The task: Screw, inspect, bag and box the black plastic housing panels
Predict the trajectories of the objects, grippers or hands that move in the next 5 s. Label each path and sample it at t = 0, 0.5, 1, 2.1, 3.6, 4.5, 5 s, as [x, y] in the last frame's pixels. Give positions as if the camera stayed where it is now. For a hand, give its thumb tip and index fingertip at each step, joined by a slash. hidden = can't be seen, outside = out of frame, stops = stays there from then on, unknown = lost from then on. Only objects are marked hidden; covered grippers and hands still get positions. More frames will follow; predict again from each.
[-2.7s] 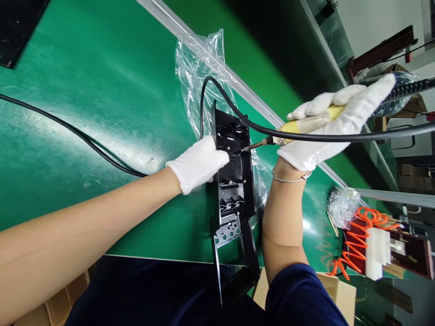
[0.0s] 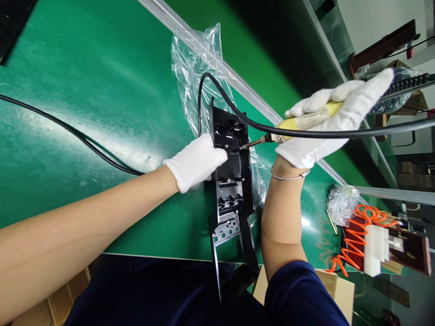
right hand: [369, 90]/[388, 62] [371, 92]/[389, 61] [367, 90]/[384, 66] [369, 91]/[397, 62] [363, 87]/[387, 62] [362, 90]/[395, 53] [366, 89]/[401, 47]

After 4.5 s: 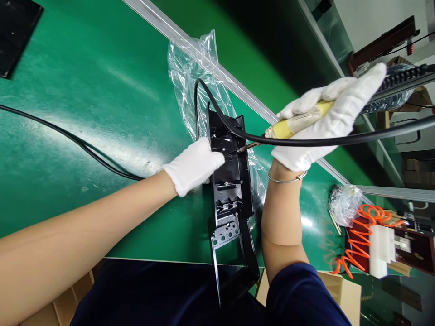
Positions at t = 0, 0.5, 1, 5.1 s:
right hand: [355, 91]/[386, 54] [359, 90]/[393, 47] [360, 87]/[369, 52] [352, 74]/[340, 57]

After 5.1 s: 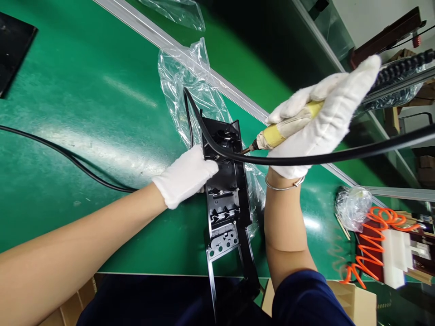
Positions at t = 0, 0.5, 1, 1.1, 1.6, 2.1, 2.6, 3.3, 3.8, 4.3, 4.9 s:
yellow-handled soldering iron: [302, 119] [302, 118] [298, 113] [298, 113] [303, 113] [315, 114] [304, 115] [299, 114] [295, 109] stops
right hand: [348, 76]/[332, 60] [348, 73]/[351, 59] [346, 68]/[343, 32] [345, 65]/[341, 22] [354, 68]/[361, 37] [370, 69]/[387, 47] [351, 70]/[358, 51] [348, 65]/[362, 44] [344, 55]/[339, 39] [343, 52]/[333, 29] [340, 49]/[326, 37]

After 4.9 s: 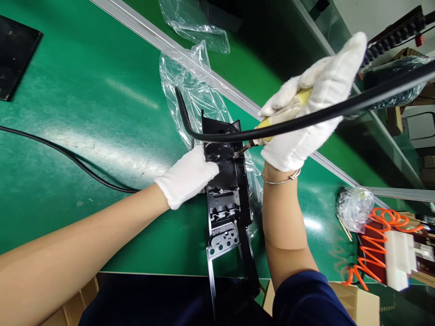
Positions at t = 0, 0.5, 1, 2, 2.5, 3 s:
right hand: [338, 50]/[324, 38] [336, 48]/[304, 49] [337, 47]/[313, 40] [330, 50]/[314, 69] [334, 59]/[335, 26] [333, 62]/[350, 18]

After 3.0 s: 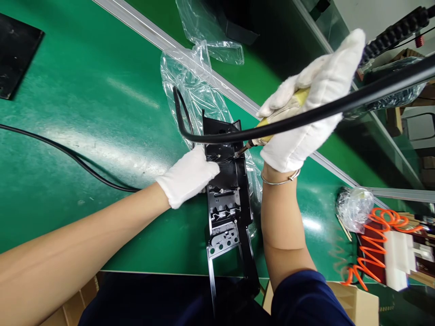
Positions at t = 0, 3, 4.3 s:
black plastic housing panel: [226, 202] [239, 210] [325, 272]
left hand: [216, 171]/[217, 164] [228, 164]/[229, 145] unknown
right hand: [333, 62]/[349, 19] [344, 223]/[320, 189] [379, 309]/[350, 267]

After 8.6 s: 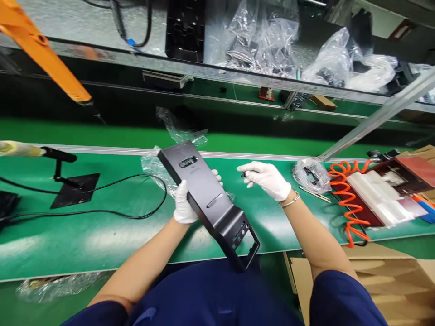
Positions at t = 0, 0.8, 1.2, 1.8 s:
black plastic housing panel: [208, 197] [213, 204] [213, 205] [204, 202]
small black plastic slider: [244, 174] [199, 168] [198, 171] [184, 164]
left hand: [185, 180]/[213, 172] [192, 185]/[210, 179] [194, 187]/[215, 180] [175, 179]/[206, 168]
right hand: [242, 175]/[237, 171] [203, 162]/[204, 164] [188, 170]/[195, 165] [244, 190]/[236, 181]

